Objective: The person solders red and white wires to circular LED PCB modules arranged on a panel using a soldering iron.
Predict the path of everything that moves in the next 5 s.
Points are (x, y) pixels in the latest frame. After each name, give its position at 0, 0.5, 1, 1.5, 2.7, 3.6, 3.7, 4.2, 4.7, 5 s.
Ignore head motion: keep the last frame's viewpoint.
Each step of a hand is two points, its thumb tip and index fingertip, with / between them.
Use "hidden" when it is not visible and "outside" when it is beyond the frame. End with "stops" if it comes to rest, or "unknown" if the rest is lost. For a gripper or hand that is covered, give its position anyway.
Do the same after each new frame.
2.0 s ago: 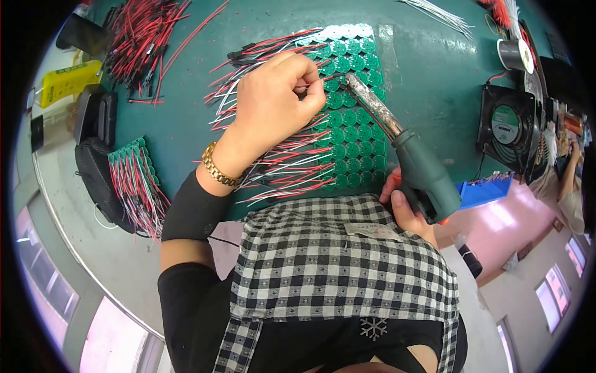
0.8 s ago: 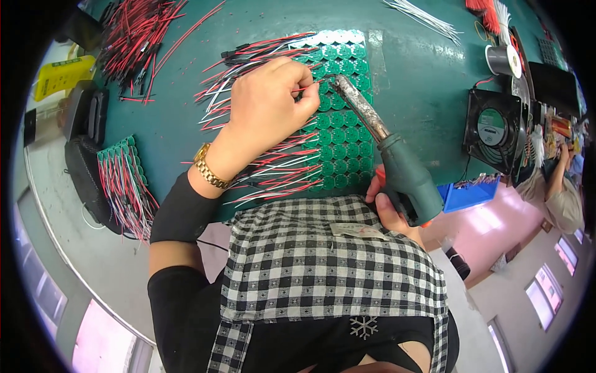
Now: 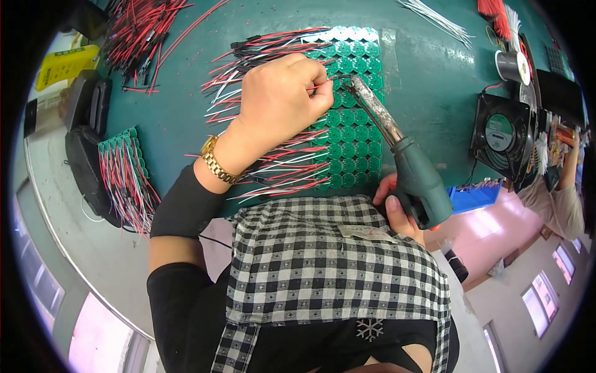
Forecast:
green soldering gun: (410, 158) (409, 155) (454, 145) (449, 137) (443, 130) (412, 138) (411, 138) (413, 141) (428, 148) (418, 142)
red wire with black connector: (322, 85) (327, 82) (338, 65) (330, 54) hidden hidden hidden hidden hidden hidden
red wire with black connector: hidden hidden hidden hidden (302, 14) (323, 62) stops
left hand: (321, 83)/(314, 86) (325, 79)/(321, 80) (332, 66)/(325, 69) (325, 59)/(317, 55) (295, 7)/(288, 10) (319, 62)/(314, 57) (321, 62)/(314, 57) (323, 64)/(319, 57) (326, 68)/(323, 63) (321, 66)/(325, 63)
right hand: (381, 199)/(382, 190) (383, 197)/(382, 186) (427, 183)/(426, 146) (425, 180)/(422, 141) (418, 168)/(413, 132) (385, 184)/(394, 158) (385, 184)/(391, 162) (382, 184)/(388, 164) (400, 196)/(401, 155) (392, 192)/(394, 152)

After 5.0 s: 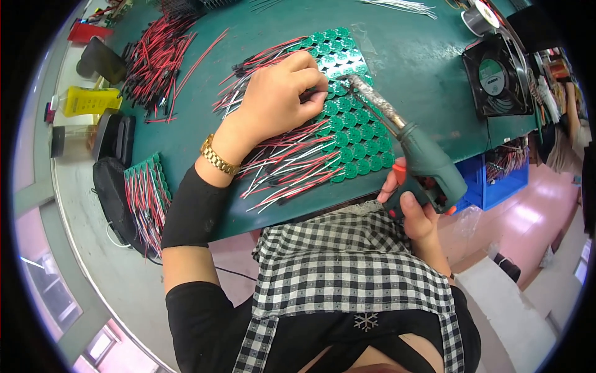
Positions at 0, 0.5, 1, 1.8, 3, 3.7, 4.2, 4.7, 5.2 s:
green soldering gun: (418, 143) (416, 146) (402, 141) (424, 151) (424, 158) (415, 187) (410, 173) (428, 183) (427, 178)
red wire with black connector: hidden hidden hidden hidden (170, 19) (314, 109) (319, 107) stops
left hand: (317, 93)/(319, 90) (317, 91)/(316, 86) (315, 89)/(313, 86) (317, 90)/(315, 88) (173, 21)/(173, 18) (312, 109)/(308, 107) (319, 106)/(313, 105) stops
right hand: (402, 197)/(400, 160) (394, 197)/(396, 174) (392, 195)/(393, 171) (404, 203)/(401, 161) (407, 203)/(406, 170) (385, 218)/(385, 192) (389, 214)/(388, 190) (396, 217)/(399, 191) (397, 217)/(401, 181)

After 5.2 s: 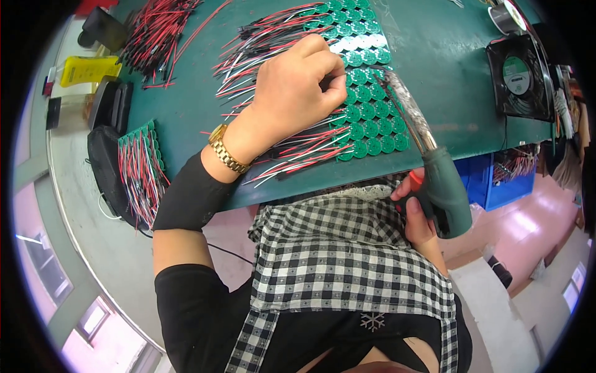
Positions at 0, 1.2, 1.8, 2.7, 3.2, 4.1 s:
green soldering gun: (440, 168) (440, 161) (444, 167) (427, 170) (432, 173) (437, 183)
red wire with black connector: (338, 76) (337, 76) (354, 83) hidden hidden hidden
red wire with black connector: hidden hidden hidden (211, 8) (317, 99) (332, 95)
left hand: (336, 77)/(333, 76) (334, 74)/(330, 72) (344, 89)/(340, 89) outside/(209, 1) (319, 100)/(315, 97) (333, 95)/(330, 91)
right hand: (406, 204)/(412, 167) (407, 191)/(412, 166) (414, 197)/(422, 164) (399, 191)/(402, 171) (404, 201)/(403, 184) (404, 212)/(406, 191)

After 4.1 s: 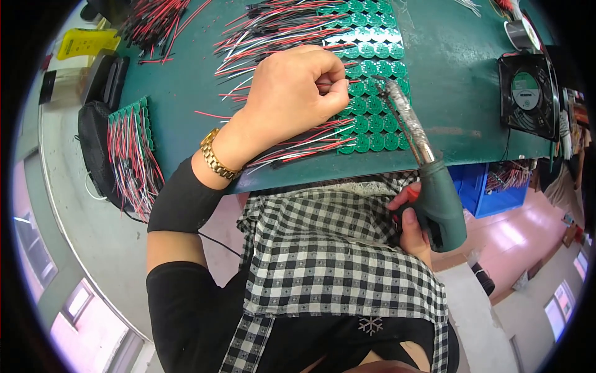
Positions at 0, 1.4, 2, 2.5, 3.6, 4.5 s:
green soldering gun: (437, 182) (446, 188) (454, 185) (441, 183) (426, 187) (438, 194)
red wire with black connector: (335, 83) (353, 87) hidden hidden hidden hidden
left hand: (337, 83)/(333, 79) (350, 86)/(345, 82) (212, 12)/(205, 7) (186, 9)/(178, 8) (302, 105)/(298, 104) (301, 107)/(299, 107)
right hand: (401, 210)/(404, 187) (413, 220)/(424, 185) (427, 214)/(438, 187) (412, 214)/(422, 186) (398, 215)/(399, 197) (403, 221)/(403, 200)

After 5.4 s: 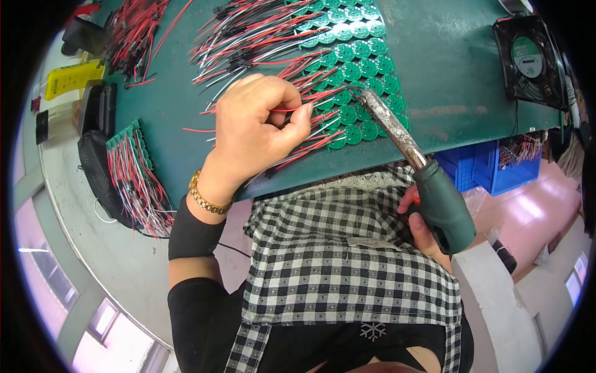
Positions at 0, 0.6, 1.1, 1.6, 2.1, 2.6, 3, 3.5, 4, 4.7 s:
green soldering gun: (435, 181) (446, 184) (456, 182) (454, 171) (458, 181) (453, 188) (436, 186) (436, 187) (448, 192) (441, 193)
red wire with black connector: hidden hidden hidden hidden outside (339, 110) (329, 106) (330, 108) (337, 108) (343, 111)
left hand: (303, 109)/(290, 112) (308, 110)/(295, 113) (294, 93)/(282, 91) (184, 0)/outside outside (324, 110)/(327, 107) (322, 108)/(321, 106) (323, 108)/(322, 107) (328, 108)/(327, 107) (331, 110)/(332, 110)
right hand: (406, 214)/(406, 194) (413, 220)/(421, 182) (426, 209)/(435, 181) (426, 198)/(433, 177) (425, 208)/(435, 179) (417, 210)/(419, 188) (409, 218)/(407, 201) (409, 222)/(413, 196) (420, 222)/(420, 193) (411, 226)/(417, 202)

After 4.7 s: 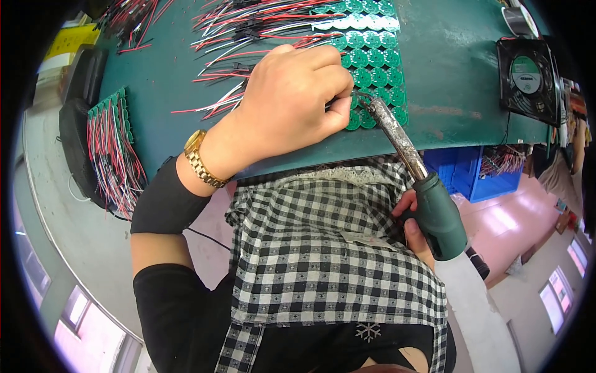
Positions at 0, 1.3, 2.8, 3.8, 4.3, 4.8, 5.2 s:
green soldering gun: (432, 193) (438, 181) (447, 187) (457, 184) (458, 187) (452, 181) (451, 184)
left hand: (333, 95)/(335, 94) (337, 90)/(329, 91) (335, 90)/(332, 91) (204, 111)/(198, 107) (225, 105)/(221, 102) (246, 91)/(246, 85) (254, 84)/(250, 79)
right hand: (400, 223)/(407, 199) (406, 217)/(409, 191) (414, 220)/(421, 180) (426, 214)/(438, 181) (425, 214)/(440, 182) (419, 214)/(430, 179) (420, 214)/(427, 178)

